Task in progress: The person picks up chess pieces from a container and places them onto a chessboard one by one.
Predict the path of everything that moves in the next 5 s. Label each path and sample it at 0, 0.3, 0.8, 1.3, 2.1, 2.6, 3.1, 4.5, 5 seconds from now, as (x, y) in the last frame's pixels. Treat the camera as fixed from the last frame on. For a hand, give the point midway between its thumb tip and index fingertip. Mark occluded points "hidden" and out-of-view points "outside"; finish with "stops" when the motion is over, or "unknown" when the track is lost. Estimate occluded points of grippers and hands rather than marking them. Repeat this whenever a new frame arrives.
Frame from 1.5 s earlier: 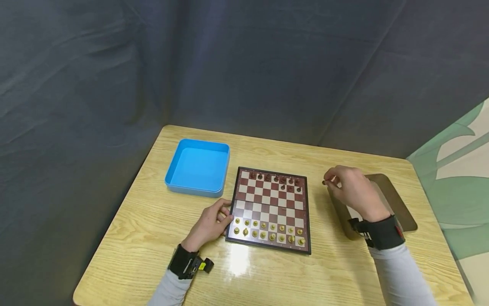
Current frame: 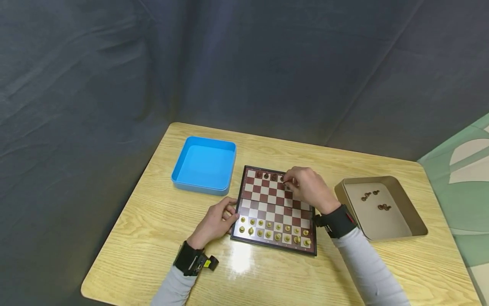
dark chess pawn: (364, 199) (364, 199) (364, 199) (364, 199) (364, 199) (364, 199) (364, 199) (364, 188) (338, 182)
right hand: (291, 183) (289, 183) (288, 183) (292, 183) (343, 181) (367, 185) (376, 192) (370, 189) (346, 183)

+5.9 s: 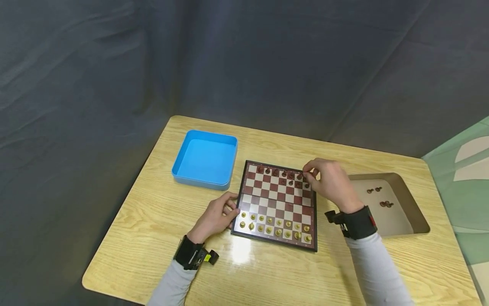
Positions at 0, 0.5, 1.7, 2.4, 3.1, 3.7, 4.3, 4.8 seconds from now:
dark chess pawn: (303, 173) (286, 174) (275, 179) stops
right hand: (310, 174) (291, 175) (281, 178) (283, 177) (332, 172) (367, 178) (376, 187) (381, 189)

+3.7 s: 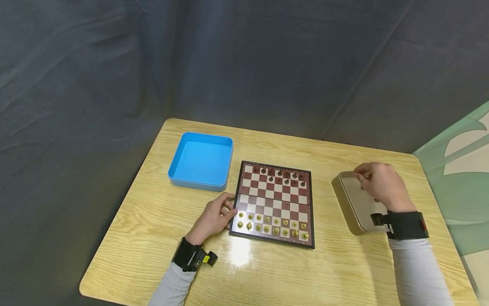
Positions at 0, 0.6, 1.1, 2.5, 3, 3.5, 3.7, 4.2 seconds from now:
dark chess pawn: (364, 187) (364, 187) (362, 186) (287, 168) (269, 172) (263, 176) stops
right hand: (361, 175) (370, 183) (374, 185) (295, 167) (278, 171) (270, 174) stops

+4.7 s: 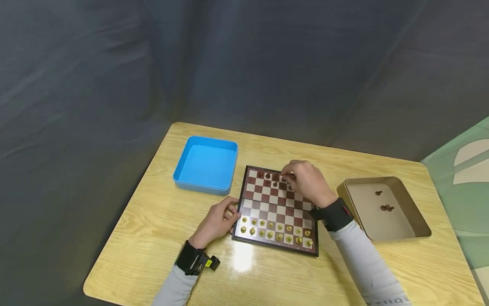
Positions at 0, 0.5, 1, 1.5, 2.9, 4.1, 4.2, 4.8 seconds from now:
dark chess rook: (384, 207) (384, 207) hidden hidden (380, 209) (338, 177) (332, 176) (300, 172)
right hand: (289, 177) (329, 178) (360, 187) (385, 202) (390, 209) (348, 177) (342, 176) (308, 172)

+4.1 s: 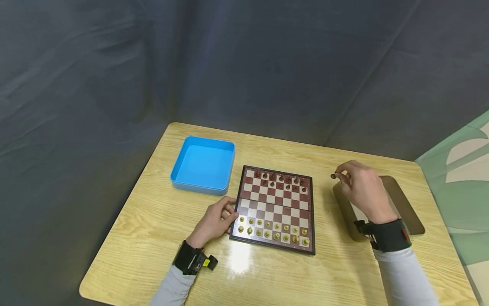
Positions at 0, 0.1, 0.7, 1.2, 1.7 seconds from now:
dark chess rook: (334, 176) (328, 175) (296, 172) (275, 169) (259, 167)
right hand: (344, 176) (337, 175) (304, 172) (282, 168) (265, 167)

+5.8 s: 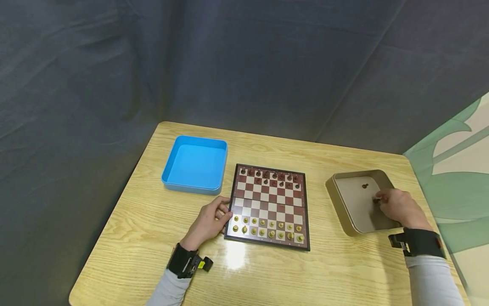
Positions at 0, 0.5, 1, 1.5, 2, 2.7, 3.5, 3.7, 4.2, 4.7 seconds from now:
dark chess pawn: (376, 201) (375, 201) (377, 196) (366, 187) (337, 177) (292, 167) (253, 175) (250, 177) stops
right hand: (384, 199) (382, 201) (385, 197) (375, 188) (344, 177) (299, 168) (259, 175) stops

